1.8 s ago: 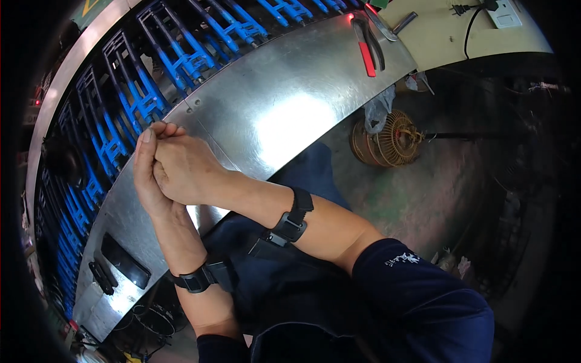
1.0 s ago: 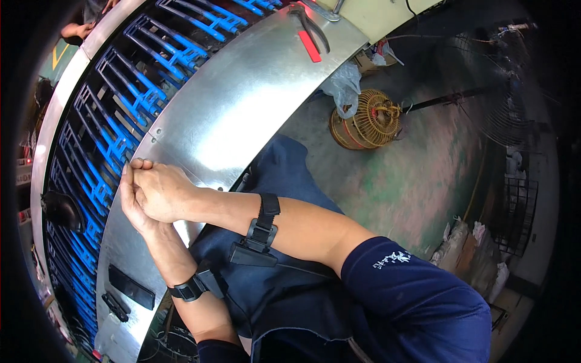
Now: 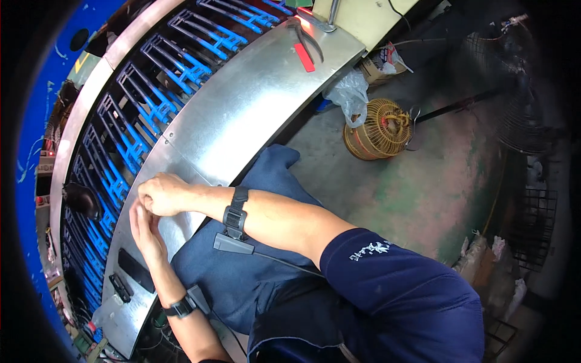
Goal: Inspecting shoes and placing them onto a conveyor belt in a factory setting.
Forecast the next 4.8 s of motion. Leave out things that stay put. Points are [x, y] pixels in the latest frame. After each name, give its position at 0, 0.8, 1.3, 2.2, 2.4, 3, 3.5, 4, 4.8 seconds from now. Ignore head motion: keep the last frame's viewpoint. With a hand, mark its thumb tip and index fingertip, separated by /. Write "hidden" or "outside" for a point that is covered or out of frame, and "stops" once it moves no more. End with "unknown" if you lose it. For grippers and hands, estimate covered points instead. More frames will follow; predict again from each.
left hand: [136, 209]/[144, 198] [172, 246]/[170, 245] [171, 246]/[169, 246] [180, 244]/[174, 242] [189, 244]/[180, 237] [200, 261]/[190, 252] [270, 343]/[271, 283] [262, 325]/[265, 256] [274, 310]/[272, 246]
right hand: [148, 200]/[148, 200] [184, 215]/[182, 213] [179, 222]/[177, 221] [180, 225]/[177, 224] [177, 256]/[170, 251] [172, 277]/[168, 269] [209, 312]/[208, 308] [204, 298]/[202, 295] [216, 292]/[213, 292]

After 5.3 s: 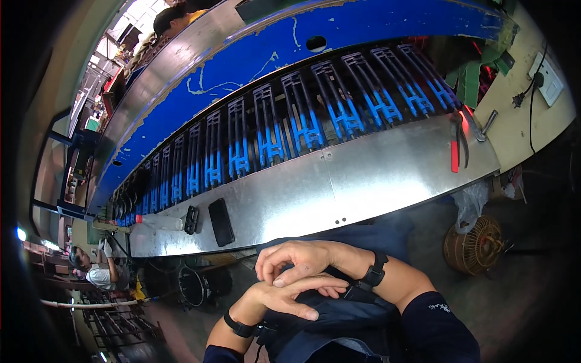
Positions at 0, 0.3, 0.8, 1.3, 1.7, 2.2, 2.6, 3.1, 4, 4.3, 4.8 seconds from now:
left hand: [313, 320]/[340, 283] [310, 323]/[337, 286] [316, 315]/[331, 285] [282, 250]/[278, 242] stops
right hand: [277, 286]/[268, 283] [278, 286]/[272, 282] [281, 286]/[275, 282] [289, 223]/[283, 219] [326, 181]/[319, 179] [316, 183]/[313, 179] [307, 195]/[306, 189] [307, 200]/[305, 193] [347, 168]/[344, 166] [348, 173]/[343, 175] [357, 174]/[351, 177]

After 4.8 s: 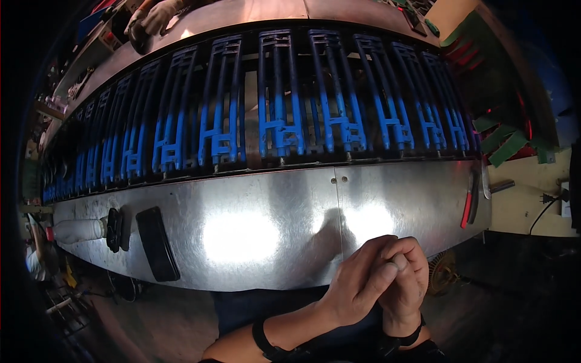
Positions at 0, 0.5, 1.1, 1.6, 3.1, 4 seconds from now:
left hand: [393, 266]/[393, 241] [395, 265]/[395, 241] [397, 265]/[399, 240] [402, 263]/[402, 240] [409, 253]/[410, 235] [415, 248]/[415, 238]

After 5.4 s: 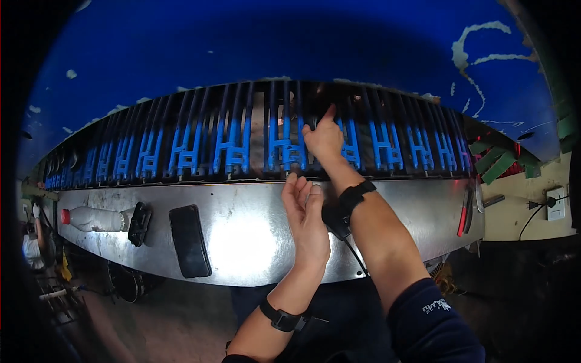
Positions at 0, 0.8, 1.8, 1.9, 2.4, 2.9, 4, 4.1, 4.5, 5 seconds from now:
black leather lace-up shoe: [324, 100] outside outside outside outside outside outside outside outside outside
left hand: [308, 188]/[295, 174] outside outside outside outside outside outside outside outside outside
right hand: [302, 126]/[336, 108] outside outside outside outside outside outside outside outside outside

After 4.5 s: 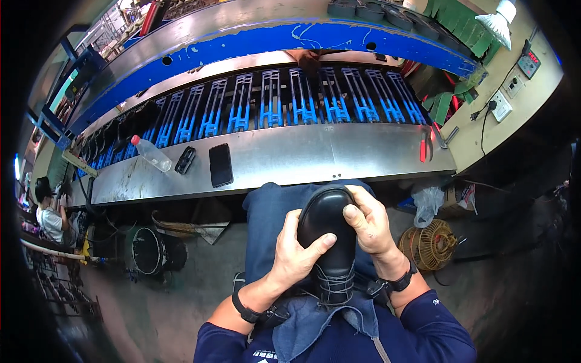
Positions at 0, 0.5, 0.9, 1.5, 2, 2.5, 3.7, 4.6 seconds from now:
black leather lace-up shoe: [330, 242] [353, 244] [344, 236] [307, 250] [309, 252] [314, 247] [316, 249] [320, 243]
left hand: [333, 236]/[313, 215] [363, 251]/[336, 214] [351, 231]/[326, 205] [285, 234]/[315, 205] [310, 219]/[300, 183] [307, 220]/[302, 187] [314, 220]/[308, 189] [305, 206]/[312, 190]
right hand: [342, 211]/[333, 192] [382, 225]/[360, 194] [351, 214]/[348, 181] [311, 227]/[317, 203] [317, 219]/[322, 211] [307, 241]/[321, 217] [318, 237]/[336, 218] [316, 225]/[334, 208]

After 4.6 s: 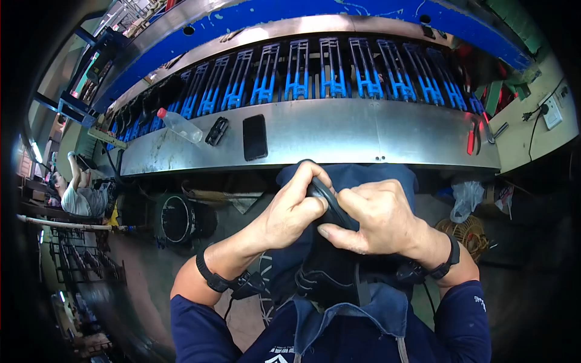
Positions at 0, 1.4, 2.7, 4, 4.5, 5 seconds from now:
black leather lace-up shoe: [329, 250] [383, 238] [411, 203] [272, 47] hidden hidden
left hand: [318, 205]/[329, 185] [346, 208]/[341, 163] [388, 249]/[391, 211] [410, 160]/[415, 146] [395, 148]/[394, 136] [398, 142]/[398, 134]
right hand: [327, 230]/[351, 211] [339, 230]/[356, 176] [444, 200]/[425, 208] [386, 182]/[390, 170] [459, 93]/[466, 94] [464, 95]/[466, 97]

